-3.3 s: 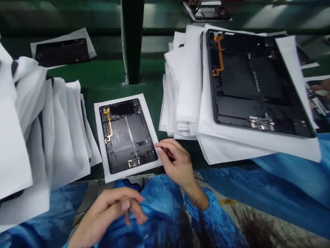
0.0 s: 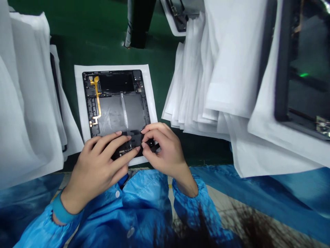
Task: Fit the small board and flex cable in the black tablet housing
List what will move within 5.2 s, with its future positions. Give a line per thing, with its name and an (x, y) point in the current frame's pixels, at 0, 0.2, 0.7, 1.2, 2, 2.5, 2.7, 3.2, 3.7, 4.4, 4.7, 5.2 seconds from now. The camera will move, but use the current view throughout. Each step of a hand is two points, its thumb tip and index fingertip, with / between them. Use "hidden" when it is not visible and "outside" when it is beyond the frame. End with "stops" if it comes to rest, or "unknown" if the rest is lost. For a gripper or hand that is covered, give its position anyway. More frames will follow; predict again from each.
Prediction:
black tweezers: hidden hidden hidden (173, 143) (167, 142) (163, 143) (163, 143) (163, 143) (162, 142) (155, 149) (154, 149) (153, 145)
left hand: (126, 159)/(138, 149) (126, 159)/(138, 148) (128, 158)/(139, 147) (128, 157)/(141, 145) (129, 156)/(141, 145) (130, 156)/(141, 145) (130, 156)/(141, 144) (130, 156)/(140, 144) (128, 159)/(139, 147) (127, 162)/(133, 153) stops
right hand: (147, 143)/(145, 145) (147, 142)/(145, 144) (160, 134)/(152, 135) (173, 141)/(151, 135) (159, 138)/(152, 143) (154, 140)/(147, 144) (155, 140)/(147, 145) (155, 140)/(148, 145) (153, 139)/(146, 145) (145, 147)/(141, 152) (143, 147)/(140, 153) (142, 145)/(140, 152)

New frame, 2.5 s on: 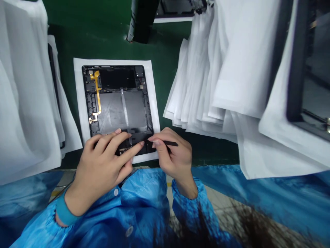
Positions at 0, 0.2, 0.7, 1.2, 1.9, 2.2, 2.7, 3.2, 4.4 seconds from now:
black tweezers: (164, 142) (164, 142) (165, 142) (164, 141) (157, 148) (155, 147) (154, 144) (157, 139) (163, 132)
left hand: (130, 155)/(141, 143) (130, 155)/(142, 143) (129, 155)/(141, 143) (128, 157)/(140, 146) (127, 160)/(133, 152) stops
right hand: (155, 138)/(148, 142) (156, 138)/(148, 143) (157, 138)/(149, 143) (154, 137)/(147, 144) (146, 146)/(142, 150) (143, 146)/(141, 151) (142, 143)/(140, 151) (146, 139)/(145, 145) (153, 131)/(152, 137)

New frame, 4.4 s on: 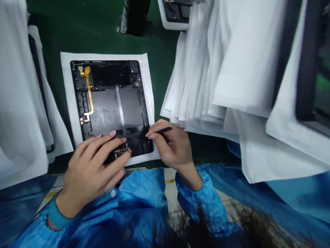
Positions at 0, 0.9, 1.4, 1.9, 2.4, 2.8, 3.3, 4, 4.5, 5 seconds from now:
black tweezers: (159, 132) (166, 137) (164, 140) (161, 143) (163, 144) (164, 144) (166, 145) (162, 146) (160, 142) (166, 143)
left hand: (123, 160)/(129, 153) (125, 157)/(137, 145) (125, 156)/(137, 144) (125, 157)/(137, 144) (125, 157)/(137, 144) (126, 156)/(138, 144) (126, 158)/(138, 144) (122, 159)/(130, 155) (124, 159)/(130, 154) unknown
right hand: (149, 131)/(148, 138) (156, 134)/(153, 142) (154, 137)/(149, 144) (151, 141)/(146, 147) (152, 140)/(148, 148) (154, 139)/(150, 148) (154, 139)/(151, 148) (148, 145)/(143, 143) (149, 140)/(144, 142) (157, 139)/(146, 131)

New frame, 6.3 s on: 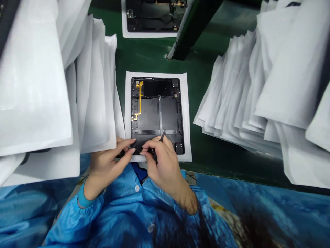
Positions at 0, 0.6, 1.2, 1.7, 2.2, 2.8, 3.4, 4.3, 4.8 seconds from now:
black tweezers: (161, 140) (158, 140) (154, 141) (153, 143) (152, 142) (153, 140) (153, 139) (147, 135) (145, 133)
left hand: (131, 148)/(135, 141) (130, 149)/(134, 147) (130, 149)/(134, 150) (129, 152)/(135, 153) (131, 152)/(135, 154) (130, 150)/(133, 152) (130, 151)/(132, 151) (120, 145)/(122, 146) (123, 146)/(124, 148)
right hand: (147, 148)/(144, 150) (143, 149)/(139, 148) (140, 149)/(136, 152) (140, 150)/(136, 155) (141, 150)/(136, 155) (140, 149)/(136, 154) (140, 148)/(137, 154) (136, 147)/(134, 153) (136, 147)/(136, 153)

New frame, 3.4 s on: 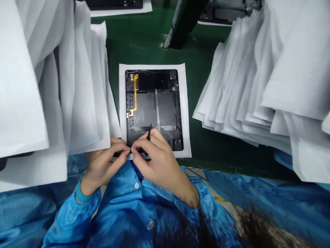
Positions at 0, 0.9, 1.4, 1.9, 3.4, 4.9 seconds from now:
black tweezers: (148, 136) (143, 132) (141, 130) (143, 130) (146, 133) (169, 156)
left hand: (126, 150)/(128, 150) (114, 144)/(117, 145) (117, 145)/(119, 147) unknown
right hand: (135, 146)/(132, 153) (132, 145)/(130, 152) (132, 145)/(132, 151) (132, 146)/(132, 151) (137, 145)/(136, 150) (151, 162)/(150, 167)

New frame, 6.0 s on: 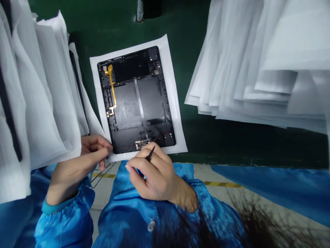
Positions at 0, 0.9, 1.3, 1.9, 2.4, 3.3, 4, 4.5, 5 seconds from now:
black tweezers: (149, 157) (155, 172) (145, 188) (135, 164) (137, 163) (140, 161) stops
left hand: (115, 148)/(113, 150) (109, 145)/(108, 149) (110, 151)/(113, 149) (114, 153)/(120, 144) (114, 153)/(121, 146) (116, 153)/(123, 145) (116, 154)/(123, 145) (109, 155)/(115, 149) (112, 153)/(115, 148)
right hand: (131, 165)/(129, 168) (142, 172)/(134, 161) (131, 179)/(125, 163) (130, 162)/(124, 159) (131, 162)/(124, 160) (136, 163)/(127, 157) (136, 159)/(124, 154) (137, 156)/(125, 151) (135, 157)/(124, 151)

